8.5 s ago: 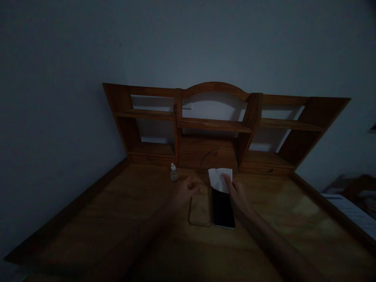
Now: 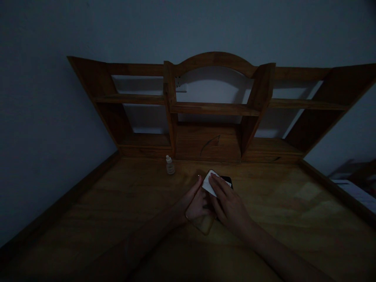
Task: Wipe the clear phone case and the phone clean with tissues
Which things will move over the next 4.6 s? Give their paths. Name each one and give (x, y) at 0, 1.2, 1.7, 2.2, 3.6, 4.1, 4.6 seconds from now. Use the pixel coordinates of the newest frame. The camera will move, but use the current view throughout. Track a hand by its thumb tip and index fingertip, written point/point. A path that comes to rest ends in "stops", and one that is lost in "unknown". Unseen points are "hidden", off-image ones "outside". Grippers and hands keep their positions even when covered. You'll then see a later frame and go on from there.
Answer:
clear phone case: (204, 201) hidden hidden (202, 193) hidden (204, 191) (203, 191)
white tissue: (214, 183) (209, 188) (199, 203) (197, 209) (205, 210) (204, 210) (210, 201)
right hand: (214, 197)/(209, 179) (211, 203)/(203, 184) (206, 218)/(190, 202) (206, 225)/(189, 216) (210, 214)/(200, 215) (211, 215)/(198, 210) (216, 205)/(208, 204)

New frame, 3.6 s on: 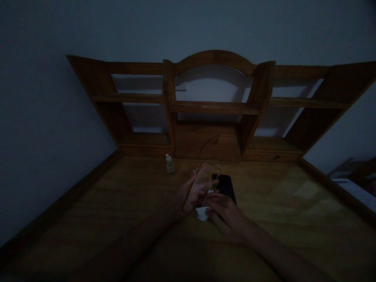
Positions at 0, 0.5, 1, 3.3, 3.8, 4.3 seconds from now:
white tissue: (204, 208) (203, 208) (209, 199) (213, 185) (200, 200) (201, 200)
right hand: (209, 212)/(200, 213) (210, 212)/(198, 208) (215, 203)/(208, 202) (215, 202)/(201, 191) (206, 220)/(188, 205) (207, 217)/(192, 200)

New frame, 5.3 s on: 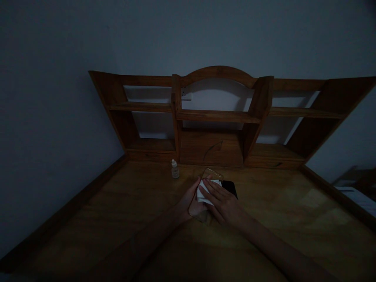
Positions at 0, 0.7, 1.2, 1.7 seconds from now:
white tissue: (208, 191) (201, 201) (198, 205) (198, 204)
right hand: (209, 205)/(200, 188) (206, 215)/(194, 197) (206, 220)/(190, 204) (204, 219)/(190, 210)

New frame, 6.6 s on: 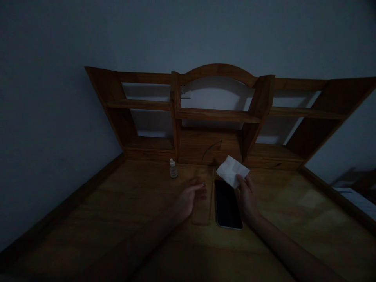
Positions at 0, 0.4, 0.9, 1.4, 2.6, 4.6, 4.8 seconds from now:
clear phone case: (203, 196) (204, 195) (211, 198) (208, 199) stops
white tissue: (232, 171) (231, 171) (214, 180) (219, 176) (211, 184) (205, 192) (202, 195)
left hand: (204, 184)/(204, 181) (205, 191)/(205, 179) (203, 182)/(208, 183) (202, 181)/(211, 184) stops
right hand: (239, 176)/(236, 172) (237, 177)/(235, 170) (216, 195)/(207, 180) (219, 190)/(213, 174) (214, 199)/(206, 183) (208, 210)/(197, 194) (207, 215)/(194, 201)

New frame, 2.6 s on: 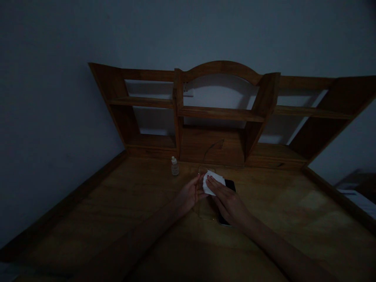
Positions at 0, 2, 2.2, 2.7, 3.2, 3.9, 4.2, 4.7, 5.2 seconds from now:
white tissue: (213, 183) (206, 190) (204, 193) (202, 200) (202, 205) (200, 210) (200, 212) (204, 215) (212, 218)
left hand: (200, 177)/(207, 175) (202, 180)/(210, 177) (201, 178)/(211, 177) (202, 178)/(209, 179) stops
right hand: (215, 197)/(207, 181) (209, 208)/(198, 192) (209, 212)/(195, 199) (209, 218)/(195, 211) (210, 223)/(197, 217) (211, 227)/(196, 222) (212, 228)/(197, 225) (213, 227)/(201, 230) (216, 223)/(216, 231)

